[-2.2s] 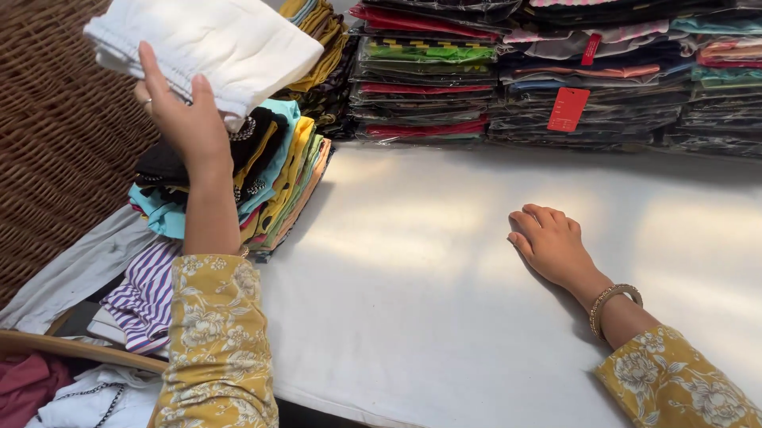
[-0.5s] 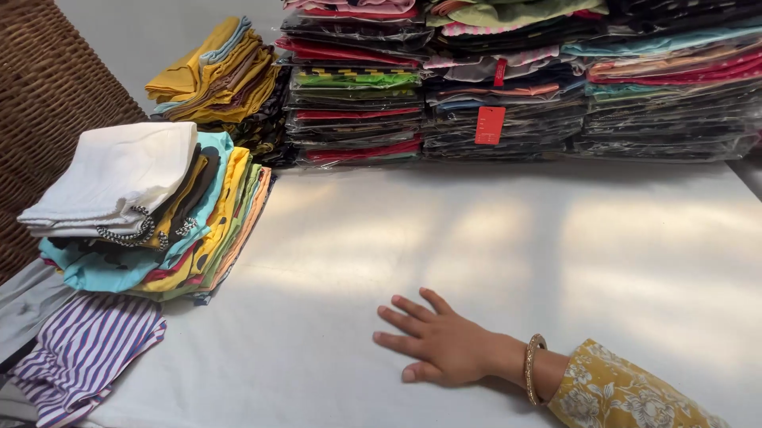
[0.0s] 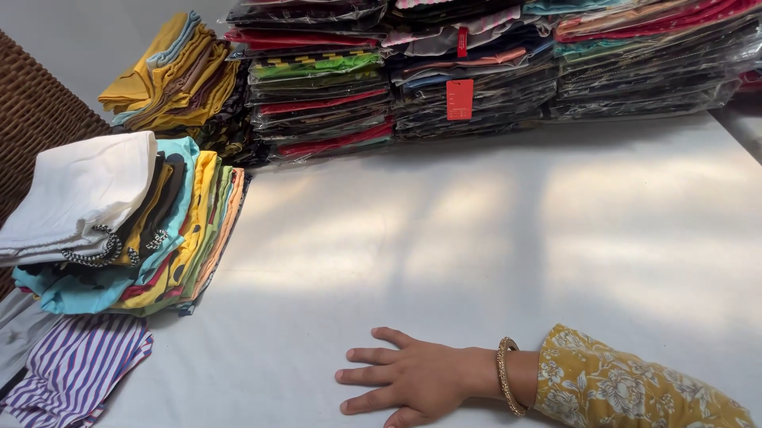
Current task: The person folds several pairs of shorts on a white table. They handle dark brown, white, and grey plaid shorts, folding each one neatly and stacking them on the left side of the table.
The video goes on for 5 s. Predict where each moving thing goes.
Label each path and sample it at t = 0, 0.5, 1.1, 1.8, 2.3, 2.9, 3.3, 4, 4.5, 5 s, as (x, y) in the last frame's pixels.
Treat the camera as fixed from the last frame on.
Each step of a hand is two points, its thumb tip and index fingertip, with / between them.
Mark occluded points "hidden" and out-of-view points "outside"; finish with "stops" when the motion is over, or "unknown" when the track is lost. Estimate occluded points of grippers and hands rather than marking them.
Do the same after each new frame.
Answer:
white drawstring shorts: hidden hidden (421, 224) (434, 211) (424, 212) (369, 204) (285, 167) (413, 231) (418, 221) (441, 217)
right hand: (383, 426)/(344, 411) (371, 314)/(356, 232) (435, 252)/(428, 236) (556, 135)/(568, 115) (496, 164)/(474, 172) (431, 279)/(407, 246) (627, 154)/(619, 142) (493, 190)/(493, 165) (552, 185)/(560, 162) (607, 184)/(625, 170)

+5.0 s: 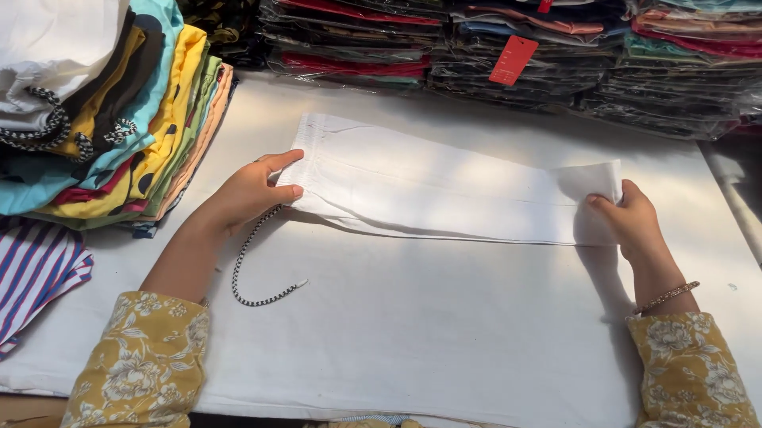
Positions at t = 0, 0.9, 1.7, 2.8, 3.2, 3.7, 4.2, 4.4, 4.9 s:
white drawstring shorts: (446, 188) (444, 183) (449, 190) (431, 196) (411, 197) (428, 198) (420, 203) (420, 202) (390, 193)
left hand: (303, 196)/(305, 159) (308, 150)/(287, 122) (280, 181)/(288, 174) (294, 185)/(299, 156) (281, 180)/(300, 166) (279, 192)/(291, 179) (278, 155)/(268, 155) (292, 172)/(282, 138) (294, 192)/(294, 153)
right hand: (591, 196)/(602, 188) (617, 189)/(616, 186) (628, 214)/(624, 208) (618, 157)/(630, 138) (605, 151)/(595, 148) (622, 212)/(613, 197) (609, 183)/(612, 196) (604, 194)/(610, 202) (484, 149)/(486, 159)

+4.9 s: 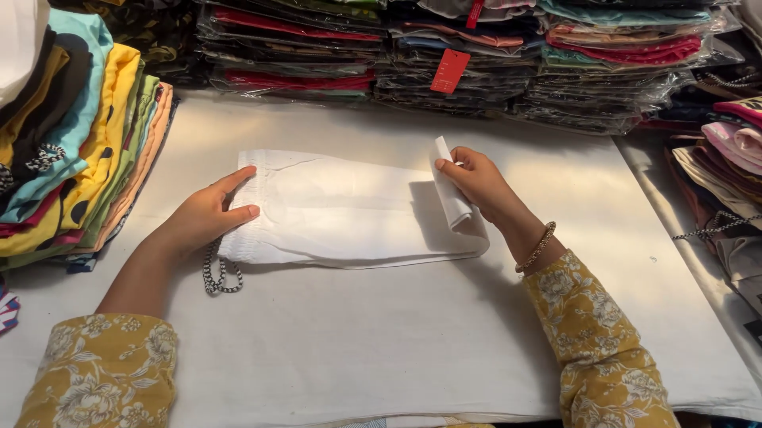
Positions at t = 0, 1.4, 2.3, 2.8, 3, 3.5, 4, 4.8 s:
white drawstring shorts: (357, 208) (346, 209) (398, 216) (367, 221) (368, 217) (376, 217) (363, 208) (373, 216)
left hand: (259, 213)/(254, 173) (257, 212)/(258, 171) (302, 228)/(302, 177) (306, 224)/(308, 172) (298, 201)/(303, 170) (353, 238)/(344, 197) (374, 222)/(365, 184) (325, 193)/(314, 158)
right hand: (441, 162)/(443, 171) (438, 203)/(437, 184) (476, 162)/(486, 147) (329, 179)/(332, 158) (388, 160)/(378, 155) (456, 207)/(452, 205) (382, 228)/(373, 191) (425, 255)/(416, 213)

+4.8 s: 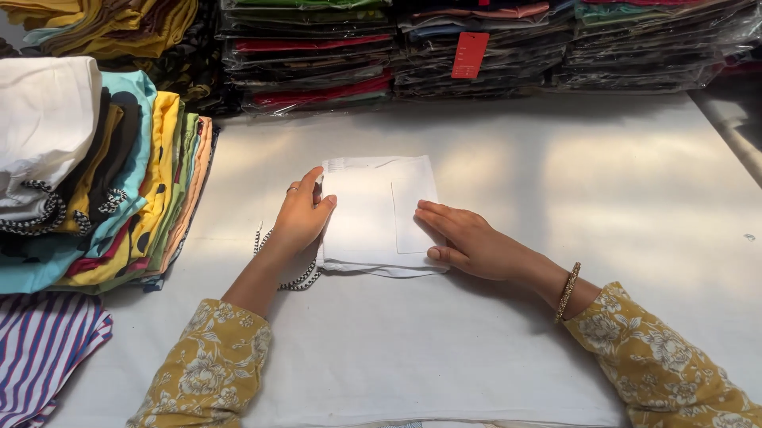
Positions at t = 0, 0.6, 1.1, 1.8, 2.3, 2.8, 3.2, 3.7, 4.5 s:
white drawstring shorts: (379, 216) (431, 200) (422, 188) (417, 185) (428, 187) (432, 193) (440, 192) (444, 189) (449, 190)
left hand: (335, 201)/(325, 171) (368, 224)/(362, 193) (365, 228)/(364, 220) (360, 226)/(390, 217) (404, 249)/(412, 226) (397, 204)/(393, 204) (402, 207)/(405, 200) (429, 244)/(430, 240) (387, 199)/(385, 200)
right hand: (427, 249)/(419, 210) (467, 209)/(465, 189) (415, 212)/(413, 202) (407, 225)/(401, 211) (416, 210)/(412, 199) (437, 186)/(435, 191) (440, 187)/(436, 191) (439, 188)/(436, 191) (444, 191)/(430, 194)

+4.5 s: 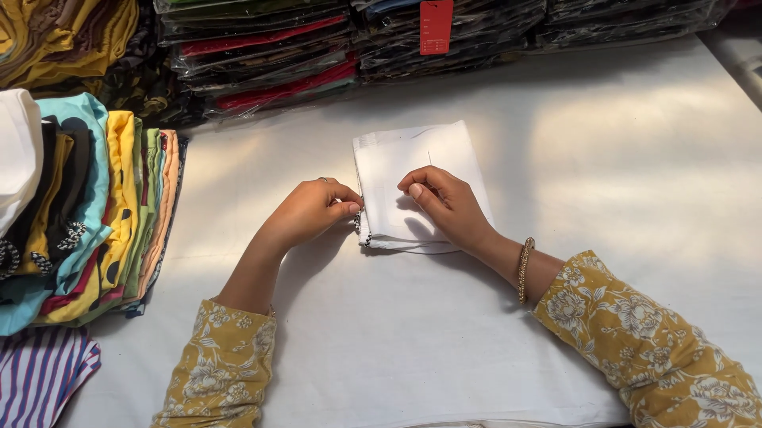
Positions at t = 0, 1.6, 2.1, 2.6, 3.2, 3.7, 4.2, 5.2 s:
white drawstring shorts: (417, 187) (401, 213) (401, 213) (401, 213) (405, 207) (403, 219) (433, 252) outside
grey plaid garment: hidden hidden hidden outside (312, 176) (303, 192) stops
right hand: (412, 188)/(400, 191) (394, 208)/(387, 176) (385, 210)/(378, 180) (385, 204)/(379, 176) (420, 184)/(447, 135) (425, 179)/(444, 123) (427, 177)/(425, 92) (395, 221)/(388, 194)

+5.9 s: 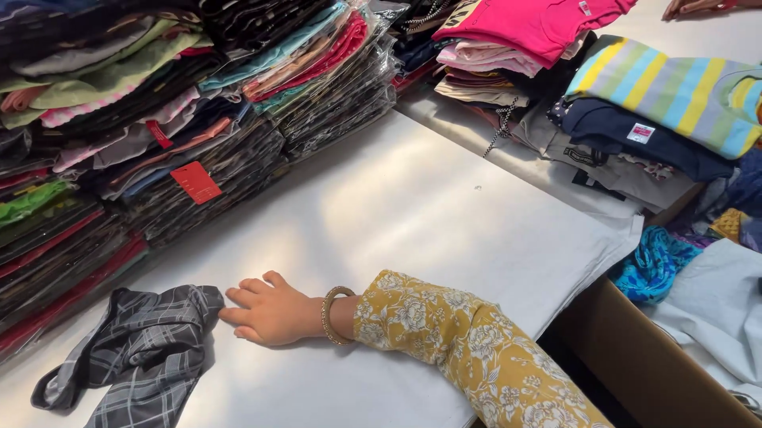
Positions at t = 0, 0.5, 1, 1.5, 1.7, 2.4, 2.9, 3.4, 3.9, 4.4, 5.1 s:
grey plaid garment: (143, 351) (143, 351) (166, 318) (165, 314) (163, 311) (202, 331) (253, 309) (287, 302) (260, 267) (209, 254) (281, 322)
right hand: (241, 335)/(223, 316) (242, 334)/(226, 316) (250, 328)/(233, 309) (246, 327)/(230, 310) (247, 324)/(229, 307) (236, 281)/(241, 272) (278, 158)/(299, 162) (353, 295)/(331, 278) (320, 145)/(319, 143) (113, 254)/(88, 198) (357, 213)/(348, 207)

